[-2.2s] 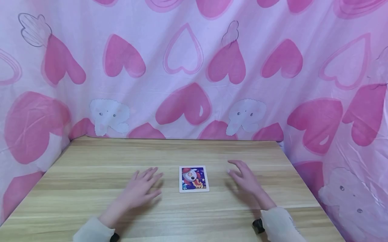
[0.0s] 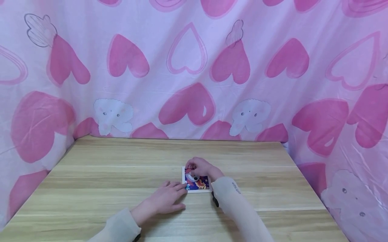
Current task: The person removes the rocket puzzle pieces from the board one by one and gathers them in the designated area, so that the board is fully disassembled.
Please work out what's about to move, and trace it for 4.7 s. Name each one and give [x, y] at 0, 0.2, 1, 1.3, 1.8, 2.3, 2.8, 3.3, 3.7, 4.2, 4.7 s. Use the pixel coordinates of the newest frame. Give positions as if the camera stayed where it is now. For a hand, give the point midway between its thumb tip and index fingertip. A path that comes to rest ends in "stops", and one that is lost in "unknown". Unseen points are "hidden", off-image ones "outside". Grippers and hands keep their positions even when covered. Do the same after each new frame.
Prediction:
pink-red corner puzzle piece: [189, 171] [188, 171] [189, 170] [190, 169] [190, 168] [195, 169] [208, 171] [216, 171] [217, 171] [216, 171] hidden
right hand: [188, 173] [188, 173] [189, 172] [190, 171] [190, 169] [196, 167] [209, 171] [218, 170] [219, 169] [217, 168] [204, 169]

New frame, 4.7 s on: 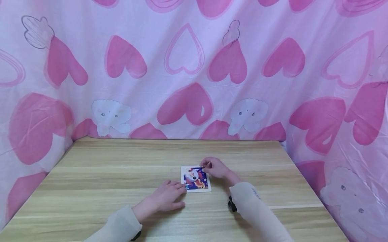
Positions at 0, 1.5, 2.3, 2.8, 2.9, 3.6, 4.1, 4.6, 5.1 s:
purple and white edge puzzle piece: [195, 171] [196, 170] [195, 170] [195, 169] [195, 169] [200, 166] [210, 167] [222, 168] [228, 169]
right hand: [202, 169] [194, 174] [195, 172] [196, 169] [196, 169] [203, 165] [213, 166] [225, 166] [231, 168]

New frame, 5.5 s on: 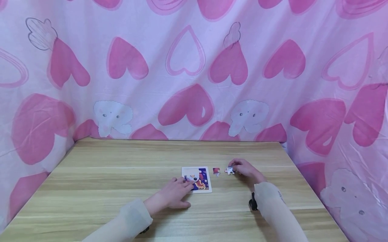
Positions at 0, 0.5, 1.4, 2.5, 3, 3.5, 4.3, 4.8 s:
right hand: [233, 169] [233, 170] [221, 169] [203, 173] [203, 174] [203, 173] [202, 172] [207, 170]

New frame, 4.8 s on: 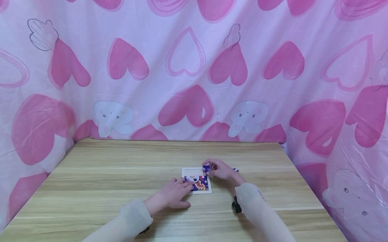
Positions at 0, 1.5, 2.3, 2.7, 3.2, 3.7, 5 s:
dark blue corner puzzle piece: [206, 168] [246, 168] [248, 169] stops
right hand: [206, 171] [246, 169] [248, 169] [246, 167] [229, 166] [213, 168] [193, 178]

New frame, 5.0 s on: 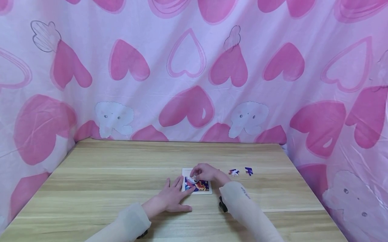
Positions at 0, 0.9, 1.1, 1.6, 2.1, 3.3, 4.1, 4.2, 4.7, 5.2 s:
white and blue side puzzle piece: [190, 179] [191, 179] [191, 179] [198, 176] [211, 178] [221, 183] stops
right hand: [194, 179] [193, 179] [193, 178] [201, 175] [214, 178] [225, 183] [214, 178] [211, 178] [199, 179] [199, 180]

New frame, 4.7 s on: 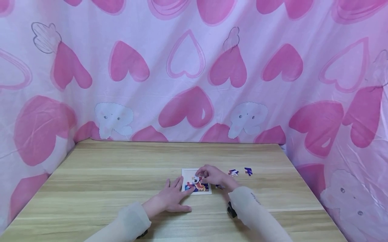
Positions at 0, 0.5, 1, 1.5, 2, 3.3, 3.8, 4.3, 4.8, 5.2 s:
koala face center puzzle piece: [196, 180] [196, 180] [197, 179] [199, 179] [208, 179] [237, 184] [238, 184] [238, 185] hidden hidden
right hand: [199, 180] [198, 180] [199, 178] [202, 175] [213, 176] [240, 180] [241, 181] [237, 180] [220, 180] [210, 181]

